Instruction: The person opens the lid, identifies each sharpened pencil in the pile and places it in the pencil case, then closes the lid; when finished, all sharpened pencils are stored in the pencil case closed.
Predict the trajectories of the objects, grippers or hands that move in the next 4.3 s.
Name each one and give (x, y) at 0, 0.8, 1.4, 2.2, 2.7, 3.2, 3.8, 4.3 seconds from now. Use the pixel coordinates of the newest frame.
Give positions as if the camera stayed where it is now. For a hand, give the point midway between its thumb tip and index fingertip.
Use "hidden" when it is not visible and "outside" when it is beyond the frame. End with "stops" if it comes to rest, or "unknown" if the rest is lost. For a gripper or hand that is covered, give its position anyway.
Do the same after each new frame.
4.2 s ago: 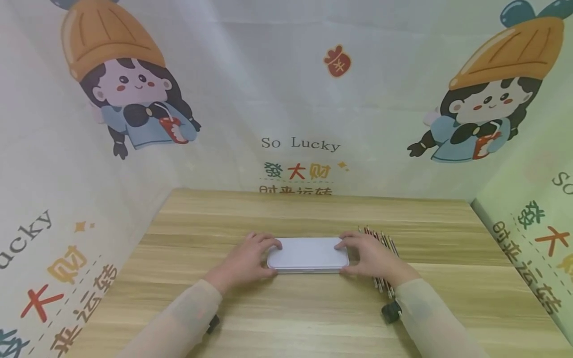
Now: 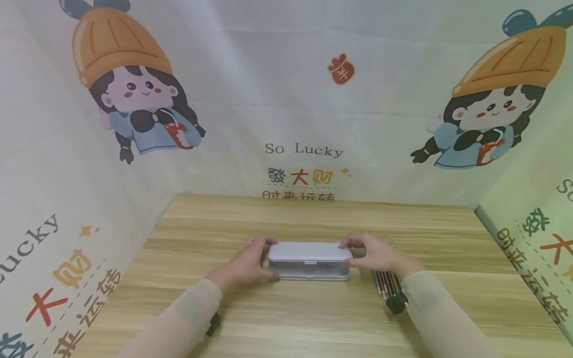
white pencil case: (310, 262) (310, 257) (310, 252) (310, 249) stops
right hand: (331, 250) (333, 230) (336, 225) (332, 223) (331, 223) (338, 226) (358, 235) (370, 240)

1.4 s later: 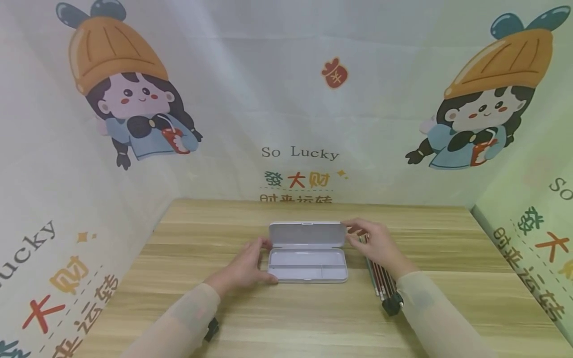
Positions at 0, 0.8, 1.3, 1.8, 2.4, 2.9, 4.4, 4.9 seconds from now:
blue striped pencil: hidden hidden hidden hidden hidden (402, 277) (408, 278) (410, 268)
right hand: (333, 227) (330, 225) (329, 225) (335, 228) (355, 237) (367, 241) (384, 256) (386, 256)

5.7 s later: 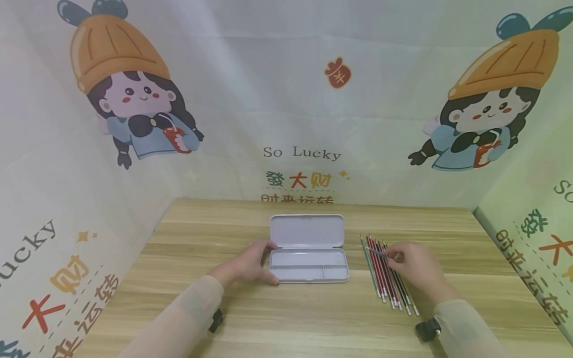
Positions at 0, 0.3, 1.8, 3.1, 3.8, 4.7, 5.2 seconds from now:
blue striped pencil: (399, 261) (390, 259) (349, 255) (308, 259) stops
right hand: (371, 253) (362, 252) (325, 248) (289, 253) (290, 254) (324, 254) (346, 256)

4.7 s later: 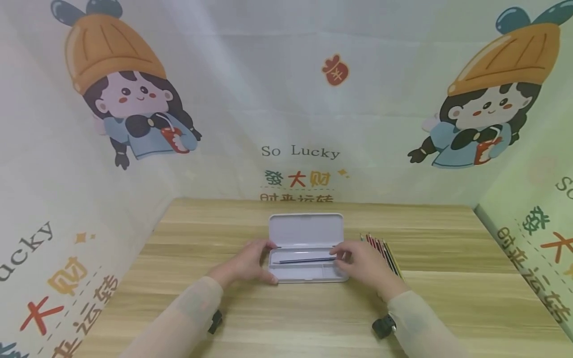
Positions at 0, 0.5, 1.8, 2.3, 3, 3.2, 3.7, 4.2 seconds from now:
dark pencil with white markings: (397, 277) (397, 277) (397, 277) (397, 277) (398, 271) (397, 270) (397, 268) (389, 263)
right hand: (323, 253) (345, 255) (379, 257) (378, 258) (378, 256) (378, 254) (378, 253) (371, 254)

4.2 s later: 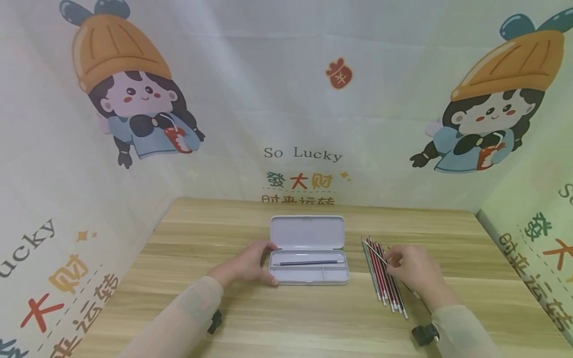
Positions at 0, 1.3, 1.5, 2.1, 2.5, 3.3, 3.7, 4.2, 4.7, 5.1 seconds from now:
dark pencil with white markings: (390, 266) (353, 264) (347, 264) (335, 260) (322, 256) (310, 260) stops
right hand: (372, 257) (338, 258) (333, 258) (321, 255) (310, 252) (298, 254) (299, 253) (313, 253) (333, 255) (346, 256)

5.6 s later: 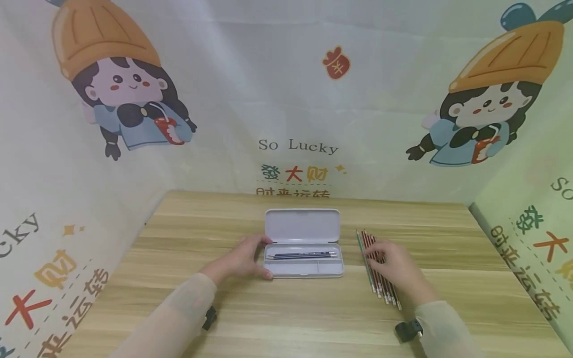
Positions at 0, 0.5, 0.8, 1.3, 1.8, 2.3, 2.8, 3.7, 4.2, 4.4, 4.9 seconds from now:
black pencil: (388, 273) (388, 273) (388, 273) (396, 274) (397, 274) (398, 272) (389, 266) (361, 260) (347, 257) (340, 257) (325, 255)
right hand: (354, 251) (368, 253) (370, 255) (372, 254) (373, 254) (372, 252) (363, 253) (340, 252) (326, 251) (321, 250) (307, 249)

